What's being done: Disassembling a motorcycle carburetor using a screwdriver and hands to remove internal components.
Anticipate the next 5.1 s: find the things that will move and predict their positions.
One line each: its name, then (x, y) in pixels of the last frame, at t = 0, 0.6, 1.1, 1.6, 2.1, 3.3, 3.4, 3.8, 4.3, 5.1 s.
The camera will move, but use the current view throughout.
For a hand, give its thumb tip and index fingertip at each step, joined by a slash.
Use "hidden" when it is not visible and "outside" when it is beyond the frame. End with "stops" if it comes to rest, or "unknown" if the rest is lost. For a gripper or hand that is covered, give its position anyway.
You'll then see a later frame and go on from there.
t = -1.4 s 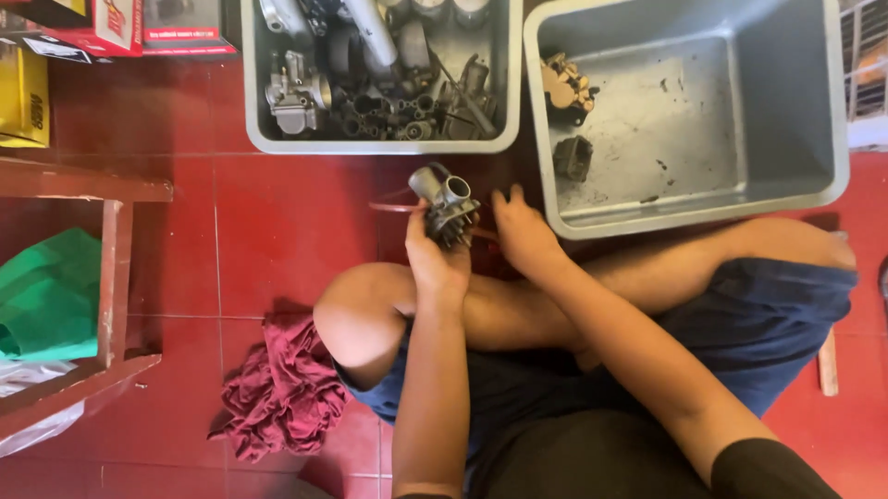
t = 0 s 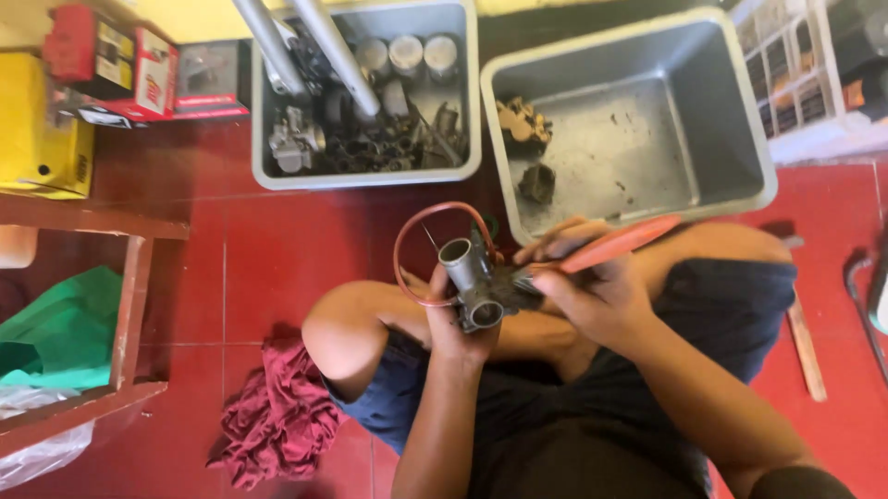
metal carburetor with red hose: (476, 287) (469, 287) (494, 280) (494, 273) (487, 260) (506, 262) (494, 258) (483, 248) (509, 255) (490, 261)
paintbrush with orange handle: (590, 255) (557, 259) (619, 242) (607, 242) (620, 225) (580, 257) (565, 258) (585, 259) (598, 236) (606, 263)
left hand: (446, 253)/(470, 245) (435, 254)/(473, 240) (458, 239)/(484, 234) (460, 233)/(480, 231) (446, 236)/(493, 230) (466, 258)/(490, 245) (474, 246)/(474, 234) (431, 238)/(489, 220) (457, 229)/(506, 233) (449, 240)/(488, 235)
right hand: (530, 276)/(553, 258) (518, 281)/(536, 283) (559, 247)/(572, 245) (565, 250)/(582, 254) (578, 242)/(589, 244) (525, 266)/(542, 284) (531, 276)/(537, 275) (539, 272)/(559, 279) (556, 243)/(564, 254) (558, 264)/(573, 273)

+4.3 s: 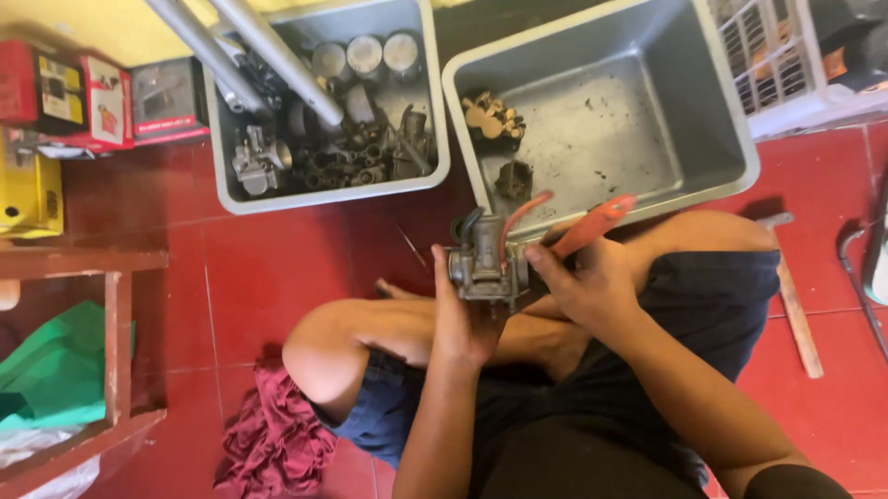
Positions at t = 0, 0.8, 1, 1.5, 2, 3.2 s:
metal carburetor with red hose: (486, 262) (468, 269) (457, 265) (467, 260) (472, 262) (462, 263)
paintbrush with orange handle: (572, 240) (579, 269) (576, 270) (584, 248) (583, 234) (552, 263)
left hand: (429, 240)/(483, 238) (424, 250)/(465, 241) (410, 247)/(454, 239) (422, 257)/(469, 239) (441, 269)/(478, 250) (468, 275)/(481, 254)
right hand: (529, 249)/(539, 260) (531, 272)/(546, 281) (528, 296)/(546, 305) (532, 269)/(543, 258) (525, 246)/(541, 262) (512, 301)/(519, 302)

